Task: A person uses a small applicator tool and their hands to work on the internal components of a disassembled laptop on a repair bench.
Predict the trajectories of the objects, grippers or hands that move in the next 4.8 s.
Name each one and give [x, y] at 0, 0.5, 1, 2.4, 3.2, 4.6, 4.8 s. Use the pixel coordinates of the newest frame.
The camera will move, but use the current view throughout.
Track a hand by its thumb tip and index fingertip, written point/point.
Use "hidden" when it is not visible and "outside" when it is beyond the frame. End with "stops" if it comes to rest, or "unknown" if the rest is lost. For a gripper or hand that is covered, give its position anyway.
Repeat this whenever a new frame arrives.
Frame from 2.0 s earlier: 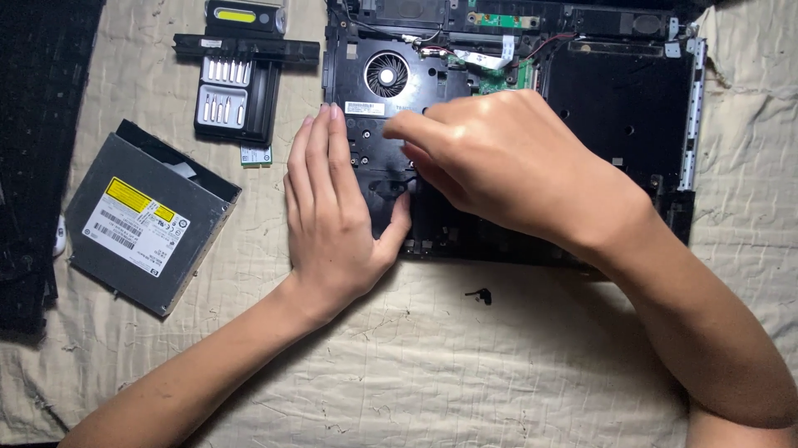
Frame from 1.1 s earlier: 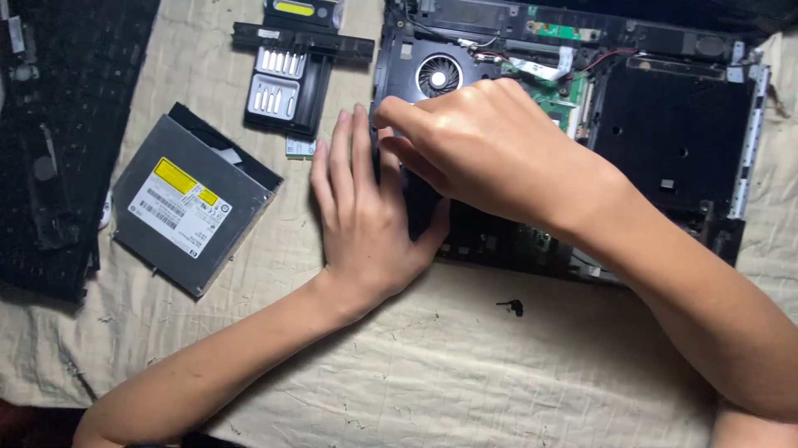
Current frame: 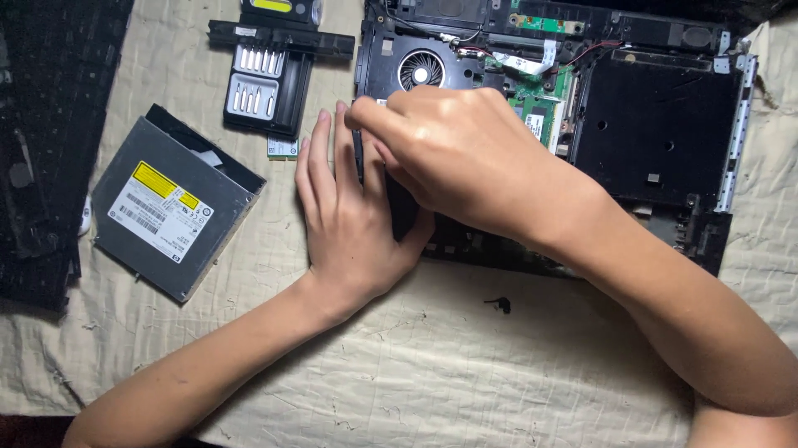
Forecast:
right hand: [385, 140]/[376, 122] [386, 147]/[375, 128] [409, 156]/[355, 129] [392, 147]/[375, 139] [384, 131]/[377, 125] [397, 93]/[415, 69] [397, 93]/[413, 78]

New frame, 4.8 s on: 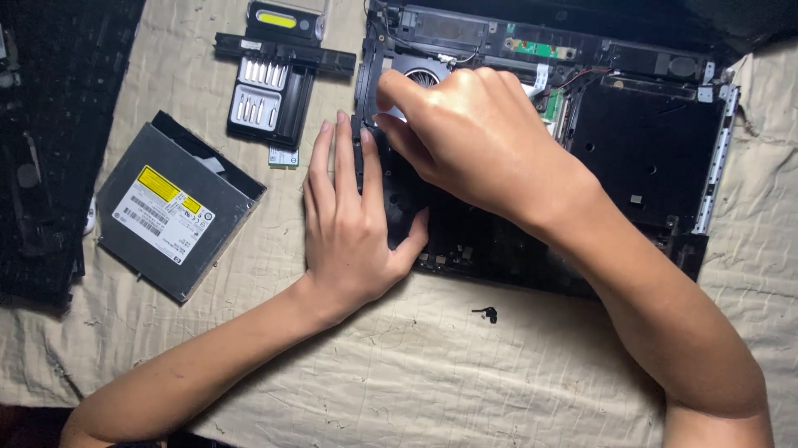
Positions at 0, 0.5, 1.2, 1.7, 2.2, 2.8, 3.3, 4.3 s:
right hand: [391, 116]/[407, 102] [393, 129]/[383, 104] [392, 132]/[362, 122] [381, 131]/[402, 126] [387, 143]/[368, 129] [385, 138]/[368, 113] [398, 138]/[363, 116] [389, 136]/[382, 115]

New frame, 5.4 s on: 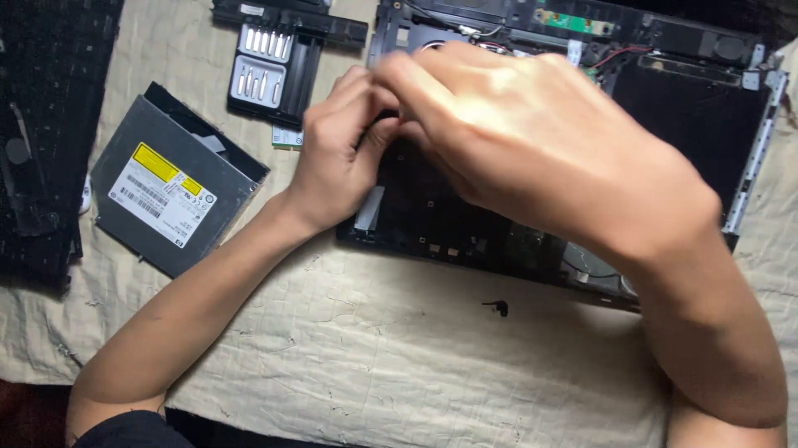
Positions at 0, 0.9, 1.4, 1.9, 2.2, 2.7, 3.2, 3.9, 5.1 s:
white precision screwdriver: hidden hidden hidden [405, 118] [428, 131] [467, 152] [508, 175] [576, 150] [489, 166]
left hand: [400, 116]/[401, 126] [421, 133]/[419, 142] [442, 158]/[398, 56] [453, 192]/[402, 60] [451, 206]/[401, 57] [433, 174]/[400, 60] [466, 223]/[432, 73] [467, 237]/[407, 76] [464, 237]/[415, 82]
right hand: [437, 123]/[419, 99] [457, 122]/[438, 140] [443, 109]/[434, 110] [425, 120]/[425, 119] [451, 135]/[447, 132] [440, 150]/[429, 125] [555, 183]/[531, 186] [591, 169]/[599, 136] [489, 179]/[498, 172]

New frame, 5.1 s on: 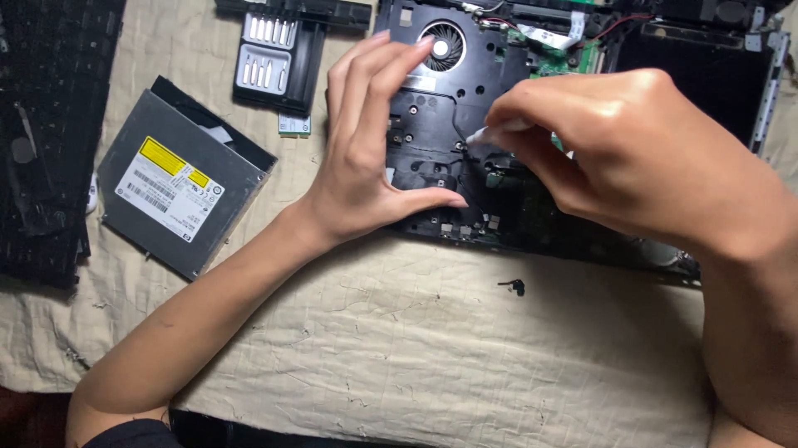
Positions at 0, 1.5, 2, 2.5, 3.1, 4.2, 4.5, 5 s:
right hand: [499, 142]/[508, 133] [526, 138]/[501, 147] [490, 121]/[483, 118] [520, 132]/[497, 136] [482, 140]/[460, 47] [425, 138]/[497, 147] [455, 131]/[520, 134] [484, 125]/[513, 128]

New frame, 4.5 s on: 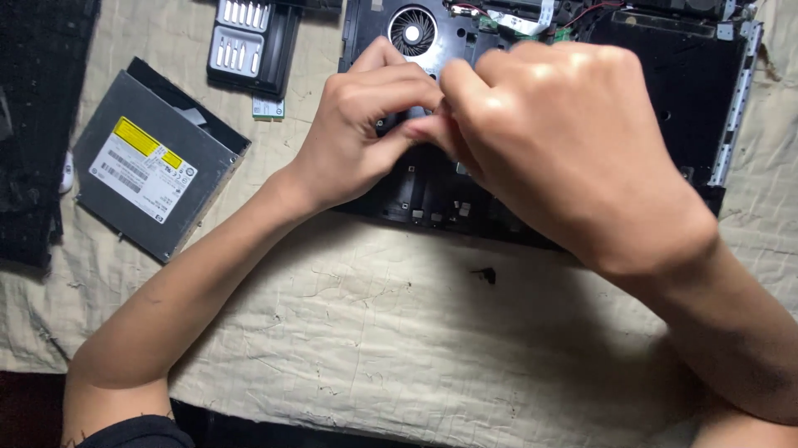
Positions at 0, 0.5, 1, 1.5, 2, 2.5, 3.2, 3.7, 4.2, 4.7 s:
left hand: [443, 114]/[440, 122] [462, 133]/[452, 94] [447, 116]/[433, 132] [453, 128]/[460, 87] [448, 125]/[434, 118] [438, 131]/[450, 60] [411, 100]/[378, 88] [394, 112]/[371, 98] [388, 112]/[369, 98] [399, 118]/[379, 103]
right hand: [421, 113]/[485, 116] [450, 107]/[479, 110] [467, 117]/[490, 107] [477, 116]/[468, 119] [433, 118]/[491, 122] [463, 114]/[472, 142] [396, 76]/[422, 91] [377, 82]/[392, 89] [378, 96]/[395, 98] [384, 96]/[406, 99]

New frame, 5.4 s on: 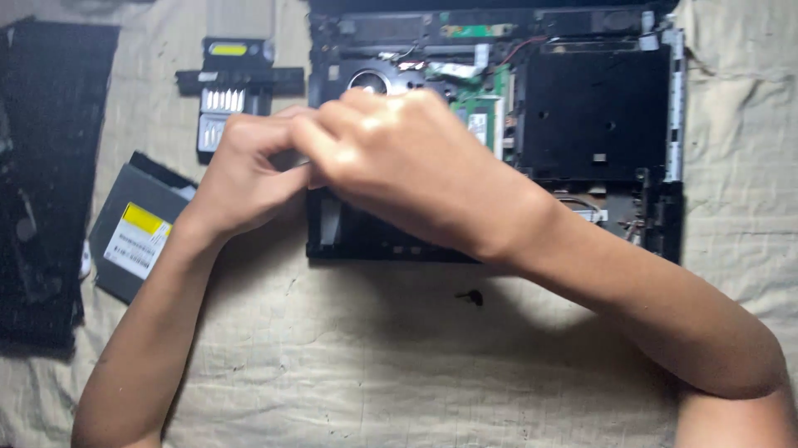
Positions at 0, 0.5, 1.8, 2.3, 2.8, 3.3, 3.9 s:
white precision screwdriver: hidden hidden [312, 152] hidden hidden hidden [475, 175]
left hand: [328, 163]/[327, 166] [332, 173]/[313, 177] [338, 158]/[316, 170] [350, 172]/[344, 139] [346, 167]/[336, 160] [331, 165]/[341, 151] [488, 201]/[467, 162]
right hand: [332, 152]/[327, 144] [333, 145]/[337, 162] [324, 155]/[330, 134] [362, 148]/[353, 157] [322, 158]/[329, 135] [355, 154]/[341, 158] [478, 178]/[475, 165]

